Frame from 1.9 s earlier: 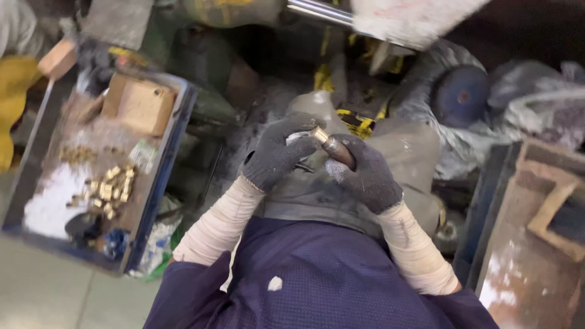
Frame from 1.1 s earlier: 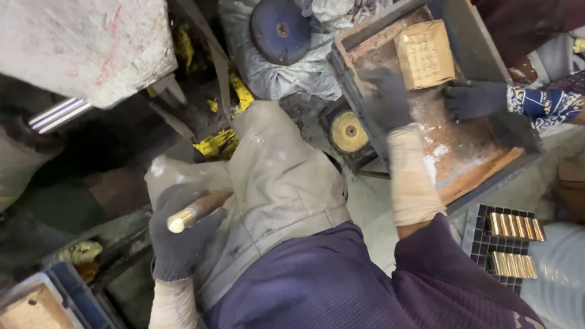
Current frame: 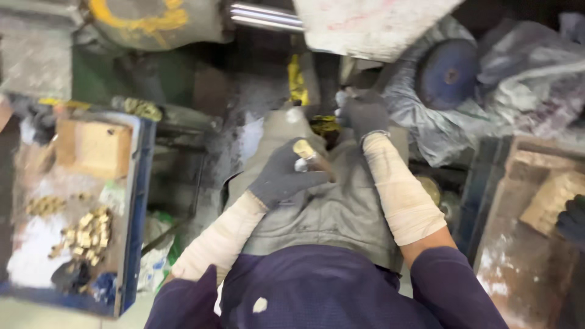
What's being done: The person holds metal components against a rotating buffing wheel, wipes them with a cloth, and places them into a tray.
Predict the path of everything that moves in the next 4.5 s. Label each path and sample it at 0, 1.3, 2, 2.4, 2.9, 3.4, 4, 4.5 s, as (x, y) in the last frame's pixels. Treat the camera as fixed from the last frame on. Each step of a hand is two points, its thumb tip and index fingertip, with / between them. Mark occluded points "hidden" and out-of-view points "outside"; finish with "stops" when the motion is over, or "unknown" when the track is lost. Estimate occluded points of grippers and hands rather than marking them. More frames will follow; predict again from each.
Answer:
wooden holder with brass sleeve on its tip: (311, 157) (20, 116) (336, 142) (393, 161) (396, 120) (364, 88) (368, 89) (369, 87)
left hand: (324, 179)/(325, 165) (63, 116)/(69, 115) (333, 168)/(326, 141) (300, 140)/(287, 113) (302, 83)/(316, 96) (347, 66)/(363, 91) (359, 90)/(348, 83) (355, 82)/(351, 85)
right hand: (342, 102)/(342, 108) (317, 135)/(318, 113) (314, 166)/(327, 136) (346, 165)/(360, 148) (377, 131)/(392, 112) (369, 97)/(370, 88) (374, 84)/(375, 86) (374, 82)/(376, 84)

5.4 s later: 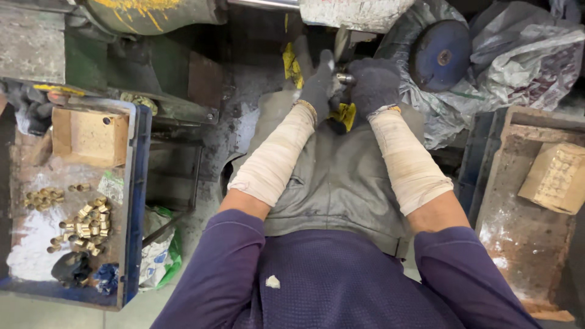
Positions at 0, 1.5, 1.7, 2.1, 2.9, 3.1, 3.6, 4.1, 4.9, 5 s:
wooden holder with brass sleeve on its tip: (347, 79) (356, 75) (354, 74) (359, 77) (355, 75) (353, 75) (356, 76) (357, 77) (352, 85) (351, 82)
left hand: (328, 53)/(341, 79) (346, 77)/(335, 67) (341, 73)/(334, 66) (346, 76)/(337, 69) (342, 68)/(338, 72) (348, 81)/(335, 67) (345, 74)/(336, 67) (338, 59)/(352, 79) (335, 58)/(343, 83) (334, 57)/(345, 80)
right hand: (354, 81)/(352, 76) (366, 76)/(364, 72) (367, 79)/(371, 74) (366, 74)/(366, 71) (366, 73)/(368, 71) (366, 72)/(367, 72) (363, 75)/(365, 72) (355, 87)/(355, 74) (355, 91)/(356, 83) (356, 85)/(357, 81)

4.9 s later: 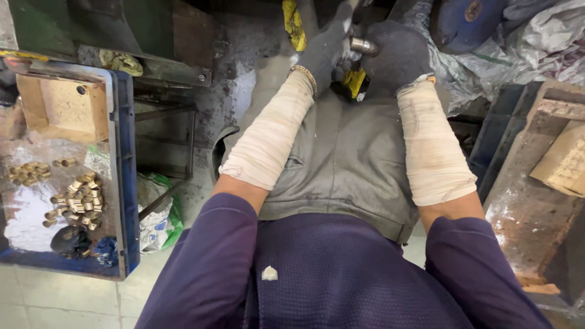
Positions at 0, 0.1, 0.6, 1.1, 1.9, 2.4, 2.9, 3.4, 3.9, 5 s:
wooden holder with brass sleeve on its tip: (365, 46) (363, 42) (365, 38) (373, 36) (378, 34) (364, 32) (355, 36) (355, 33) (352, 40) (397, 19)
left hand: (346, 11)/(354, 44) (344, 10)/(356, 39) (361, 46)/(341, 27) (360, 24)/(362, 26) (370, 24)/(357, 27) (336, 13)/(356, 20) (327, 18)/(348, 22) (328, 17)/(346, 23) (328, 21)/(349, 26) (390, 19)/(372, 17)
right hand: (369, 54)/(370, 44) (369, 46)/(371, 41) (382, 34)/(382, 32) (375, 45)/(391, 39) (386, 29)/(389, 32) (384, 27)/(389, 28) (389, 29)/(389, 32) (388, 27)/(390, 29) (372, 35)/(375, 35) unknown

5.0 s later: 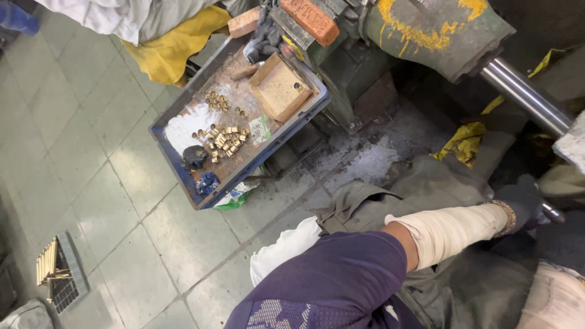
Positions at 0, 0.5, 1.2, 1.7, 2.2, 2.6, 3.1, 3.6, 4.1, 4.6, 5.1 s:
wooden holder with brass sleeve on its tip: (553, 213) (549, 215) (584, 246) (524, 214) (527, 210) (524, 209) (531, 258) (508, 311) (535, 251) (536, 201) (517, 206)
left hand: (548, 209)/(528, 194) (541, 221)/(525, 194) (569, 222)/(554, 215) (510, 188)/(510, 198) (505, 177)/(519, 205) (507, 182)/(508, 196) outside/(555, 238) (563, 298)/(576, 307) (572, 213)/(552, 225) (520, 169)/(534, 207) (497, 174)/(499, 189)

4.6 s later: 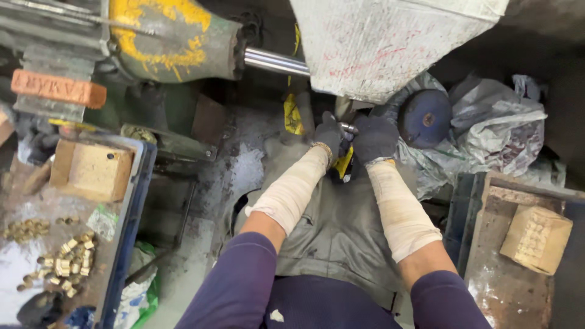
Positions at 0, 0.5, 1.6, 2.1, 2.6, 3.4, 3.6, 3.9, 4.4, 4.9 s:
wooden holder with brass sleeve on its tip: (349, 129) (347, 137) (325, 132) stops
left hand: (329, 113)/(353, 132) (326, 122)/(336, 131) (307, 113)/(327, 123) (302, 108)/(324, 118) (298, 115)/(308, 116) (295, 113)/(317, 121) (297, 110)/(317, 117) (298, 112)/(316, 117) (300, 114)/(316, 120) (303, 118)/(306, 121)
right hand: (359, 132)/(359, 133) (362, 129)/(364, 128) (348, 139)/(348, 138) (346, 138)/(347, 135) (348, 138)/(346, 138) (351, 138)/(349, 137) (350, 138)/(348, 137) (349, 138)/(349, 137) (349, 137)/(347, 138) (349, 140)/(351, 140)

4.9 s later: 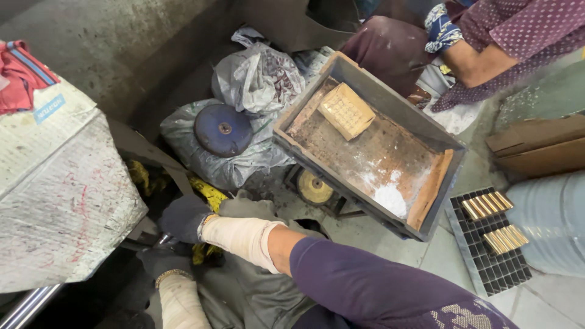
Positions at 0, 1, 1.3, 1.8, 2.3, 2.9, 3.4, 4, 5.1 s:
wooden holder with brass sleeve on its tip: (165, 239) (166, 238) (162, 236) (164, 238) (166, 236) (166, 238) outside (191, 288) (164, 240)
left hand: (146, 244)/(155, 238) (137, 245)/(161, 224) (145, 238)/(145, 236) (136, 246)/(155, 227) (138, 242)/(166, 220) (164, 229)/(171, 219) (199, 290)/(181, 269) (162, 261)/(168, 251) (141, 245)/(158, 225)
right hand: (170, 236)/(174, 231) (172, 232)/(174, 229) (169, 232)/(171, 229) (169, 233)/(171, 230) (170, 229)/(173, 228) (169, 236)/(172, 232) outside (193, 328)/(193, 320) (166, 233)/(168, 232)

